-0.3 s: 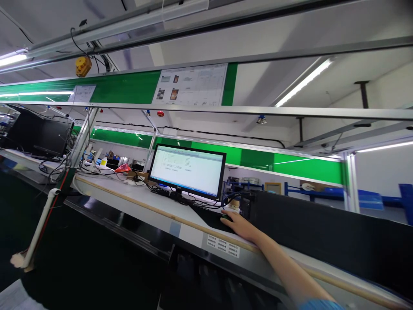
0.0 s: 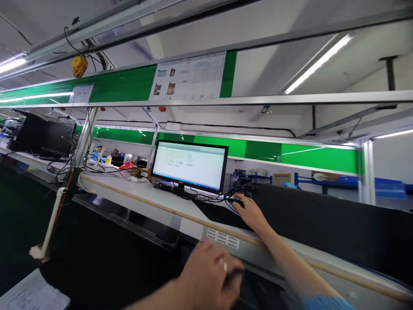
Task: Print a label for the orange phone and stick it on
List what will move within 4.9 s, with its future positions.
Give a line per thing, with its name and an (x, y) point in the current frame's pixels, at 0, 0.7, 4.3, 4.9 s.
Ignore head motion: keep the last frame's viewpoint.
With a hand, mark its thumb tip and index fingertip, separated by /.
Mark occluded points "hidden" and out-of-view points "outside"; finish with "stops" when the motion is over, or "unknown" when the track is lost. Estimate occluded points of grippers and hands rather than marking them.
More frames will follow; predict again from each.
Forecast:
black computer mouse: (237, 202) (254, 200) (235, 224) (235, 224)
right hand: (235, 202)/(233, 195) (251, 199)/(250, 194) (267, 244)/(255, 237) unknown

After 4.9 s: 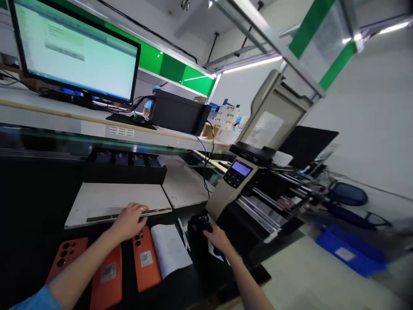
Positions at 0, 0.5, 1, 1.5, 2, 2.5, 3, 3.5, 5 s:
black handheld barcode scanner: (202, 228) (166, 259) (202, 228) (203, 233) stops
orange phone: (146, 257) (146, 257) (146, 257) (146, 257) (143, 267) (142, 264) stops
left hand: (142, 216)/(146, 210) (146, 229)/(150, 224) (144, 235)/(149, 226) (146, 236)/(147, 222) (144, 233)/(146, 217) (143, 231)/(144, 218) stops
right hand: (206, 233)/(206, 231) (167, 275)/(165, 269) (202, 230)/(204, 231) (200, 238)/(199, 236) (200, 240)/(198, 240) (198, 239)/(193, 242) (217, 233)/(209, 238) (248, 193)/(240, 196) (234, 201)/(233, 208)

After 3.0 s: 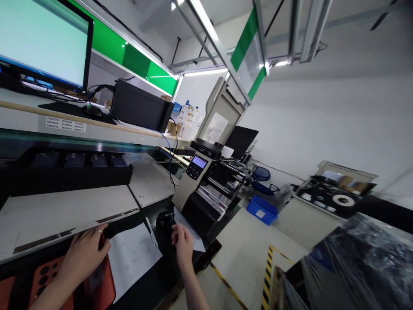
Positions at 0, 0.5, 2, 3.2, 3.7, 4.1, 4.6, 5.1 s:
orange phone: (100, 277) (97, 277) (97, 277) (95, 267) (97, 256) (98, 255) stops
white printed barcode label: hidden hidden (208, 196) (106, 246) (109, 235) stops
left hand: (104, 239)/(105, 225) (103, 240)/(105, 226) (102, 238)/(104, 225) (97, 238)/(101, 225) stops
right hand: (179, 222)/(173, 228) (203, 181)/(197, 184) (193, 189)/(192, 196) (121, 237)/(123, 248) (127, 215)/(132, 229) (125, 218)/(134, 230) (126, 218)/(135, 229) (123, 222)/(134, 232)

